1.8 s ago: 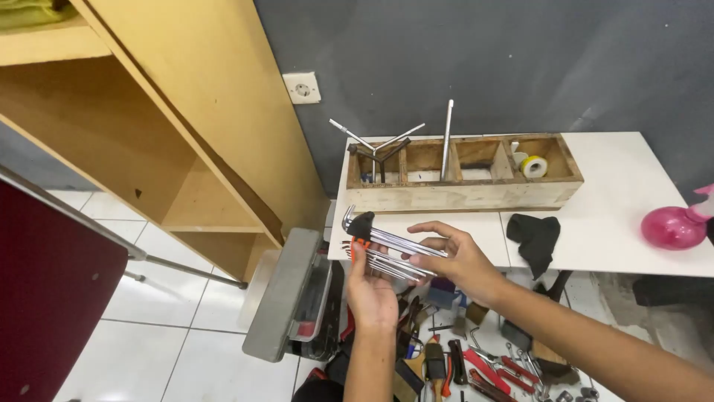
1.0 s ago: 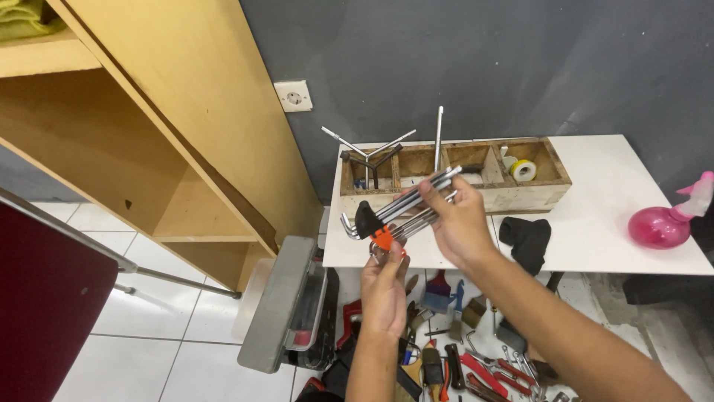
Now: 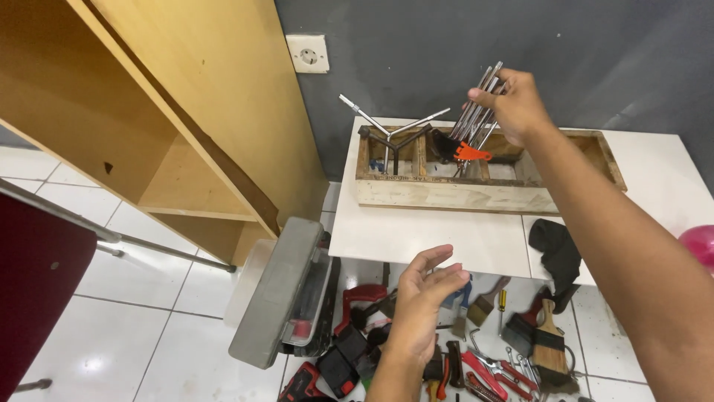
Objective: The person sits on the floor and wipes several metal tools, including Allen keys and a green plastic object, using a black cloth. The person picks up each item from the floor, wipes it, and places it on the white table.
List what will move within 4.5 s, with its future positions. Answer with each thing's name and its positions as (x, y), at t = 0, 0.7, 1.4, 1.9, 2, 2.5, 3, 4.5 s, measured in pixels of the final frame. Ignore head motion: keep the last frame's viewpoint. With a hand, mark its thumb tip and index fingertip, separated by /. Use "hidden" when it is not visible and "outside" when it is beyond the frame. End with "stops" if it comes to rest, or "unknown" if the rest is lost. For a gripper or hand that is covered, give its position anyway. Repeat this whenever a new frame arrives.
Allen key sets in black and orange holders: (469, 125) (463, 137) (464, 149) (464, 149) (463, 148) (464, 140) stops
right hand: (468, 92)/(473, 87) (460, 107)/(469, 109) (466, 165)/(477, 128) (472, 165)/(476, 122) (471, 163)/(475, 120) (471, 151)/(468, 100) (465, 162)/(475, 88) (443, 152)/(474, 120)

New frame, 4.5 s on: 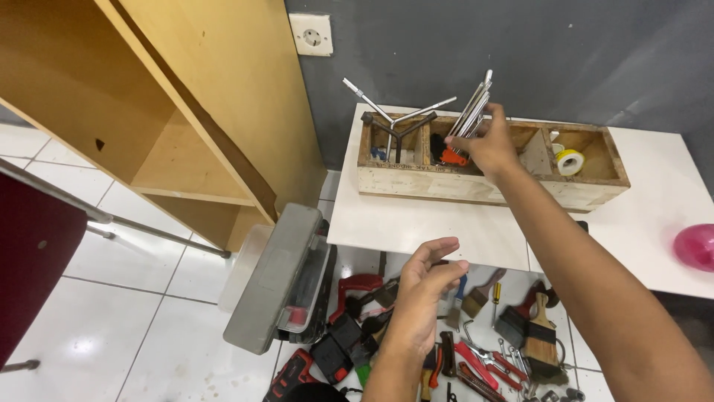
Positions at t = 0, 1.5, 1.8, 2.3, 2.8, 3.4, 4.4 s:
Allen key sets in black and orange holders: (463, 130) (469, 131) (467, 133) (466, 133) (466, 134) (492, 143) hidden
left hand: (465, 264)/(459, 243) (462, 264)/(457, 244) (462, 265)/(456, 245) (459, 265)/(454, 245) (456, 264)/(450, 244) (449, 301)/(448, 273) (460, 379)/(463, 366)
right hand: (446, 141)/(479, 109) (464, 151)/(489, 129) (477, 117)/(490, 114) (471, 121)/(488, 111) (472, 112)/(496, 104) (525, 211)/(520, 215) (479, 340)/(478, 336)

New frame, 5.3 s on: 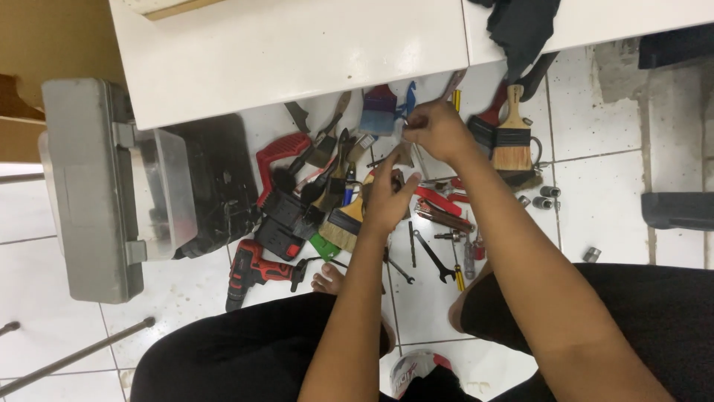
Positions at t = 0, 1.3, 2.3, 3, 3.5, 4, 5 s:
green plastic key holder: (325, 245) hidden (451, 203) (421, 176) (370, 189) (361, 170) (364, 201)
black cloth: (521, 27) (521, 27) (521, 27) (521, 27) outside (509, 47) (412, 164)
single silver Allen key: (406, 125) (328, 162) hidden hidden (391, 242) stops
left hand: (418, 173)/(398, 152) (333, 181)/(342, 183) (399, 216)/(397, 214) (425, 166)/(418, 160) (396, 219)/(403, 196) (318, 218)/(361, 156) (299, 244)/(353, 262)
right hand: (400, 129)/(409, 128) (317, 248)/(325, 254) (451, 195)/(446, 187) (434, 167)/(432, 158) (503, 1)/outside (526, 70)/(544, 52) (404, 279)/(408, 256)

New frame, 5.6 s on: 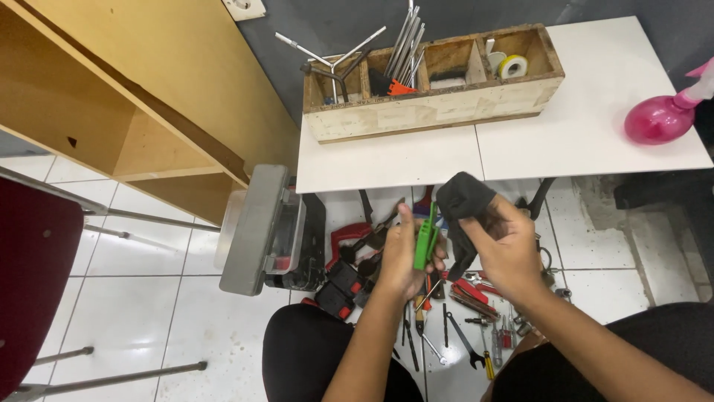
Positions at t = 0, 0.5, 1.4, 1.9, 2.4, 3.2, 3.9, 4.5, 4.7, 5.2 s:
green plastic key holder: (425, 238) (396, 230) (405, 224) (407, 213) (414, 210) (412, 208) (411, 206) (405, 231) (401, 242) (395, 233)
black cloth: (462, 210) (410, 261) (427, 253) (429, 238) (431, 236) (429, 236) (438, 235) (469, 219) (454, 231) (417, 260)
left hand: (398, 204)/(438, 236) (378, 212)/(407, 234) (374, 209)/(421, 228) (391, 200)/(416, 197) (396, 204)/(428, 192) (408, 211)/(414, 214) (406, 205)/(428, 189) (382, 208)/(398, 217) (357, 212)/(395, 225) (370, 204)/(396, 213)
right hand: (462, 222)/(460, 207) (417, 278)/(411, 263) (439, 264)/(428, 254) (444, 253)/(421, 243) (440, 248)/(415, 228) (435, 248)/(414, 227) (441, 237)/(428, 213) (474, 214)/(457, 195) (456, 239)/(444, 217) (422, 276)/(400, 253)

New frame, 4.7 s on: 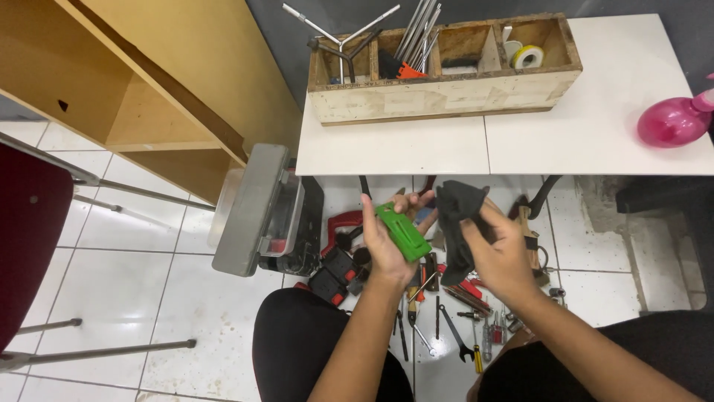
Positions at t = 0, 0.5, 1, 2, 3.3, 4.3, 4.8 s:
green plastic key holder: (403, 231) (400, 220) (433, 255) (411, 232) (404, 210) (389, 206) (390, 207)
black cloth: (459, 223) (419, 249) (441, 229) (429, 233) (459, 236) (450, 230) (425, 245)
left hand: (359, 198)/(398, 213) (374, 190)/(400, 201) (397, 198)/(439, 170) (374, 185)/(437, 193) (386, 183)/(393, 194) (376, 187)/(383, 178) (377, 197)/(380, 193)
right hand: (461, 231)/(449, 208) (423, 267)/(402, 242) (442, 238)/(429, 224) (444, 253)/(423, 228) (461, 231)/(448, 213) (473, 238)/(447, 231) (441, 251)/(432, 253)

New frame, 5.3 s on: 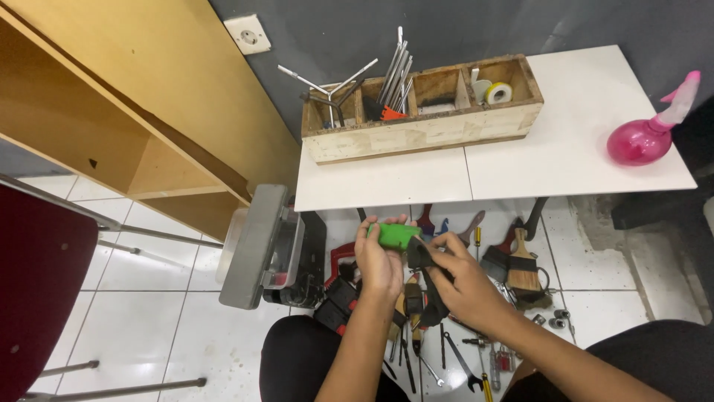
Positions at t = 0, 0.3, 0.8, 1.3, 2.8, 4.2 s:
green plastic key holder: (394, 236) (389, 190) (400, 188) (407, 184) (400, 190) (400, 190)
black cloth: (425, 262) (442, 254) (460, 234) (468, 174) (466, 194) (466, 194)
single silver Allen key: (422, 312) (422, 312) (422, 312) (422, 312) (433, 300) (405, 288)
left hand: (377, 225)/(377, 220) (391, 194)/(371, 178) (409, 196)/(390, 172) (404, 194)/(394, 177) (424, 304)/(422, 297) (411, 292)/(414, 295)
right hand: (429, 266)/(410, 252) (440, 247)/(436, 228) (455, 231)/(447, 218) (464, 182)/(478, 156) (440, 282)/(438, 283) (432, 278)/(426, 269)

